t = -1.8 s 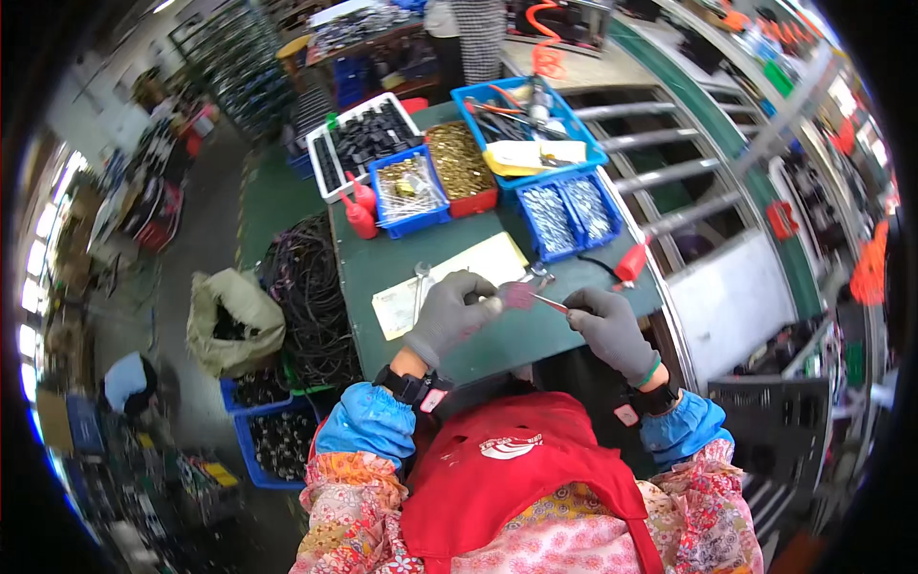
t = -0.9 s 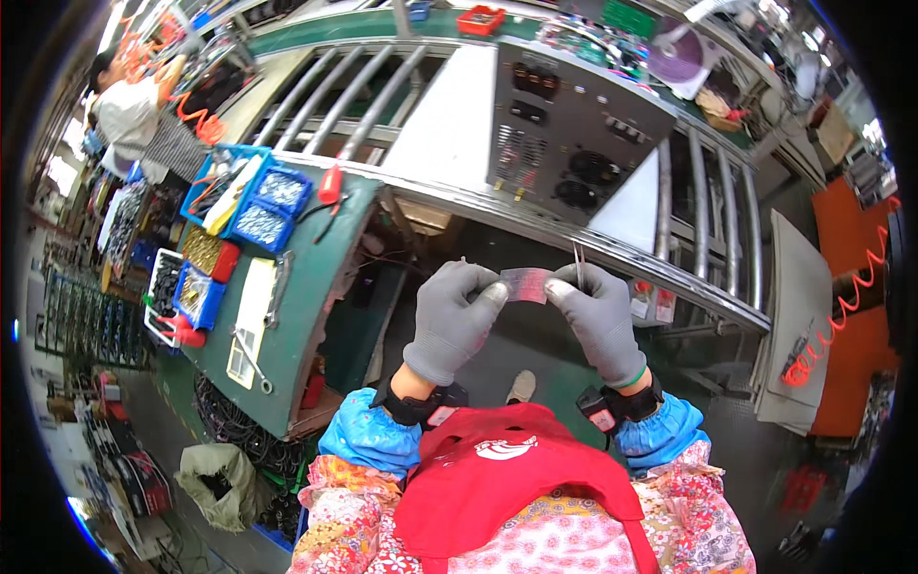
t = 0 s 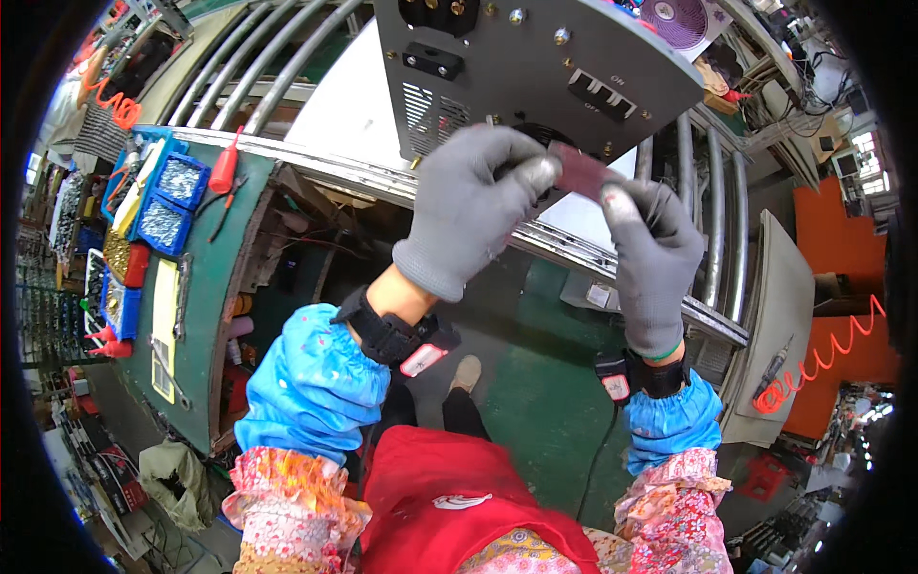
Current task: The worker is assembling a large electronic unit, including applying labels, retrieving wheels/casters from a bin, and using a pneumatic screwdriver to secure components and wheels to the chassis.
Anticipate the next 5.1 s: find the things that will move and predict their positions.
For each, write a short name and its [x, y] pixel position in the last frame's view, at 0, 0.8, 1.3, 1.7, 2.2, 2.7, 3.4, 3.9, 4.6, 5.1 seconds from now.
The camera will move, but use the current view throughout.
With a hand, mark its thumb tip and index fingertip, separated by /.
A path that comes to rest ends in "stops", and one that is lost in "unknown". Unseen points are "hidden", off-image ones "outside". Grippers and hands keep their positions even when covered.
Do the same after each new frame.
translucent label with red print: [581, 171] [589, 127] [597, 134] [583, 161] [593, 135] [600, 136] [598, 145] hidden hidden hidden
metal tweezers: [639, 273] [653, 185] [659, 191] [660, 189] [662, 187] [664, 188] [697, 239] [630, 317] [736, 269] [781, 244]
long strip of barcode labels: hidden hidden hidden hidden hidden hidden hidden hidden outside [744, 16]
left hand: [547, 173]/[536, 165] [546, 126]/[540, 119] [566, 136]/[550, 126] [554, 145]/[544, 136] [566, 130]/[555, 133] [567, 133]/[557, 121] [541, 173]/[546, 162] [530, 157]/[538, 148] [730, 57]/[709, 24] [720, 61]/[710, 55]
right hand: [607, 198]/[607, 198] [619, 152]/[622, 141] [619, 158]/[623, 148] [596, 189]/[606, 182] [623, 157]/[627, 147] [625, 157]/[628, 151] [668, 207]/[667, 194] [614, 314]/[612, 310] [693, 322]/[688, 310] [776, 238]/[769, 245]

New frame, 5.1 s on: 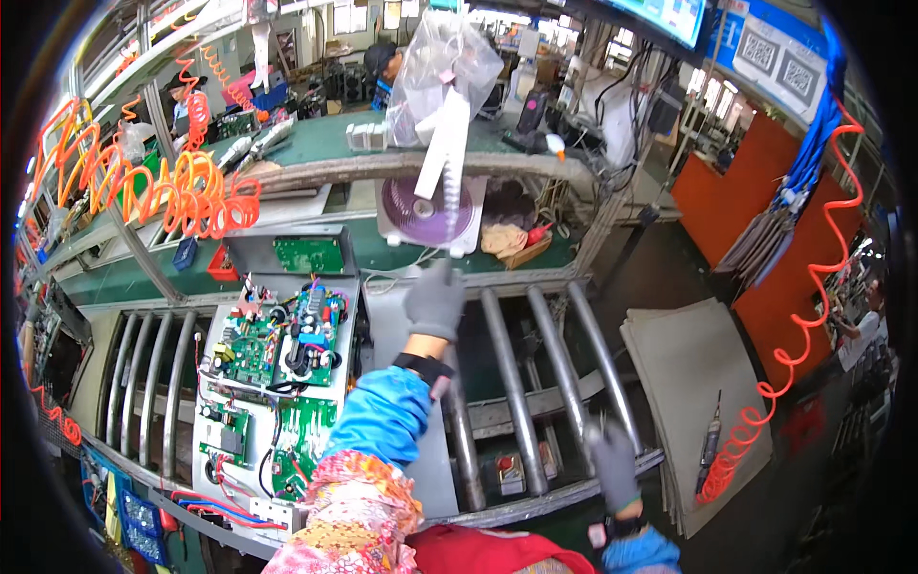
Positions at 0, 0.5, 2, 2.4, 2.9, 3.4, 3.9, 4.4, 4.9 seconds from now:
metal tweezers: [602, 426] [528, 301] hidden [545, 404] [543, 434] stops
long strip of barcode labels: [453, 194] [461, 252] [554, 306] [501, 321] [509, 329] [512, 329] [528, 329] stops
left hand: [456, 273]/[446, 269] [497, 351]/[487, 338] [551, 432]/[557, 418] [521, 422]/[520, 413] [522, 430]/[525, 423] stops
right hand: [590, 430]/[589, 434] [514, 312]/[522, 304] [526, 336]/[516, 333] [566, 414]/[546, 411] [564, 442]/[546, 442] [565, 440]/[549, 435] stops

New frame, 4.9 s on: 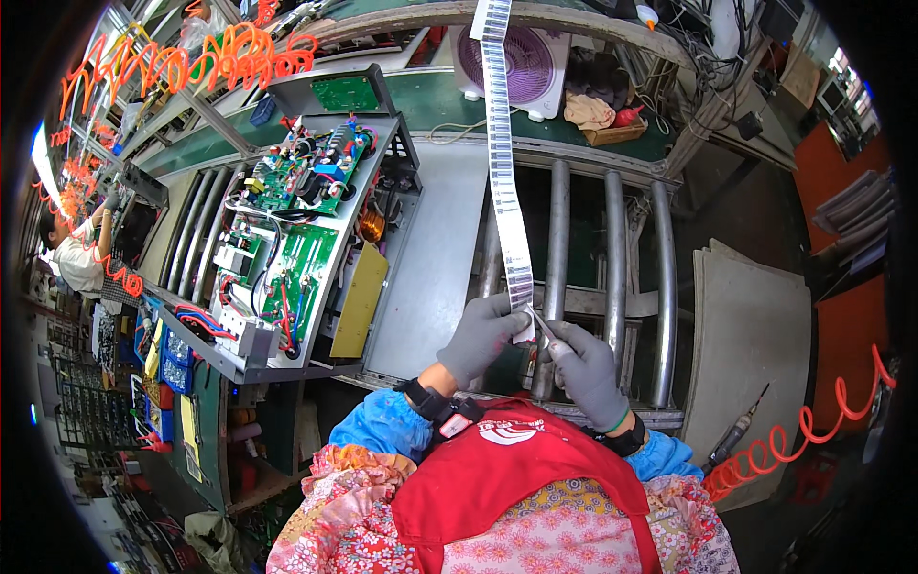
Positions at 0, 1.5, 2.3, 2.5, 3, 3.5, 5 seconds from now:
metal tweezers: [546, 329] [721, 181] [668, 201] [581, 277] [521, 359] [315, 380] hidden
long strip of barcode labels: [502, 172] [524, 78] stops
small barcode sticker: [522, 309] [724, 159] [666, 181] [572, 254] [515, 331] [298, 348] hidden
left hand: [527, 317]/[537, 309] [486, 334]/[488, 321] [442, 332]/[442, 309] [222, 328]/[209, 303] [178, 276]/[186, 282] [187, 278]/[198, 293] [269, 352]/[255, 327]
right hand: [559, 346]/[546, 331] [720, 189]/[717, 182] [665, 214]/[659, 214] [582, 288]/[576, 289] [518, 384]/[514, 368] [320, 403]/[321, 380] [424, 413]/[420, 394]

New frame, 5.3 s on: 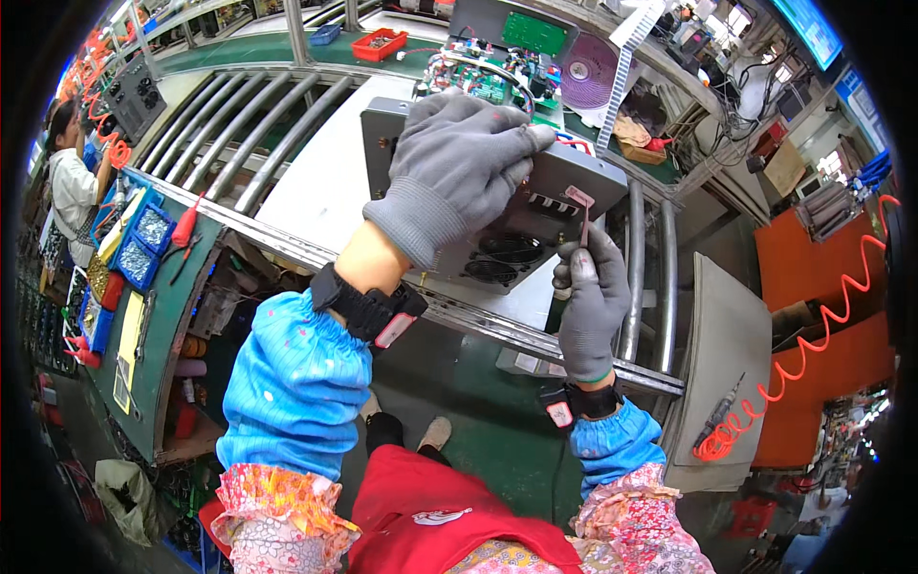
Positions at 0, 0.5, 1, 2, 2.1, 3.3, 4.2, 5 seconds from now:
metal tweezers: [585, 230] [583, 215] [584, 216] [256, 381] [238, 376] hidden hidden hidden
pneumatic screwdriver: [720, 412] [720, 412] [720, 412] hidden hidden hidden [540, 386] [443, 383]
left hand: [525, 162]/[543, 131] [545, 177]/[553, 135] [559, 189]/[553, 131] [258, 372]/[268, 369] [234, 366]/[243, 363] [371, 410]/[368, 404] [529, 421]/[543, 413] [393, 367]/[424, 350]
right hand: [579, 256]/[581, 229] [581, 245]/[590, 214] [581, 246]/[589, 216] [378, 427]/[371, 399] [378, 425]/[372, 399] [674, 394]/[678, 392] [566, 419]/[570, 370] [366, 422]/[414, 360]

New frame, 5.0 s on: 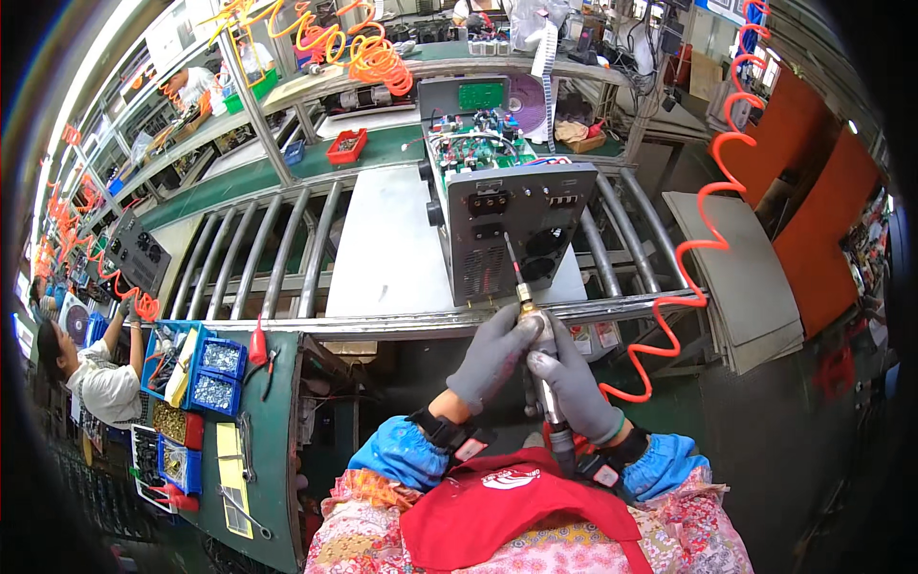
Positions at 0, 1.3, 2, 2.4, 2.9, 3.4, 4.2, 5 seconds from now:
pneumatic screwdriver: [544, 359] [563, 308] [570, 335] [572, 342] [556, 324] [559, 310] [551, 324] [551, 327]
left hand: [533, 320]/[539, 311] [538, 277]/[539, 273] [479, 246]/[487, 245] [453, 252]/[465, 248] [523, 273]/[539, 299] [542, 276]/[544, 299] [530, 283]/[542, 303] [472, 256]/[493, 273]
right hand: [536, 358]/[538, 319] [568, 286]/[538, 305] [563, 315]/[542, 303] [558, 341]/[542, 308] [538, 311]/[527, 283] [567, 286]/[535, 306] [547, 298]/[525, 314] [539, 330]/[528, 294]

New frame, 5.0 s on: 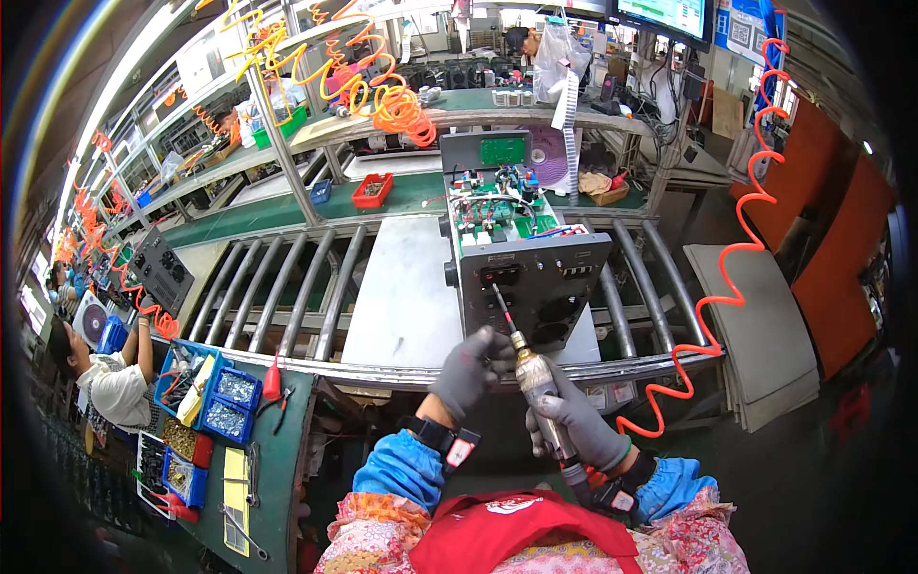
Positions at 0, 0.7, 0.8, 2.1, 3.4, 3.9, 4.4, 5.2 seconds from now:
pneumatic screwdriver: [548, 409] [543, 403] [543, 403] [415, 457] [277, 544] [271, 547] [265, 550] [220, 563]
black power cable: hidden hidden hidden hidden hidden [263, 566] [231, 563] hidden
left hand: [483, 324]/[503, 341] [525, 350]/[534, 374] [524, 351]/[535, 375] [448, 480]/[457, 474] outside [265, 561]/[262, 564] [234, 561]/[241, 565] unknown
right hand: [539, 407]/[534, 367] [548, 370]/[521, 386] [546, 371]/[521, 387] [423, 439]/[411, 456] [276, 554]/[293, 546] [269, 557]/[283, 550] [264, 559]/[275, 551] [215, 568]/[218, 555]

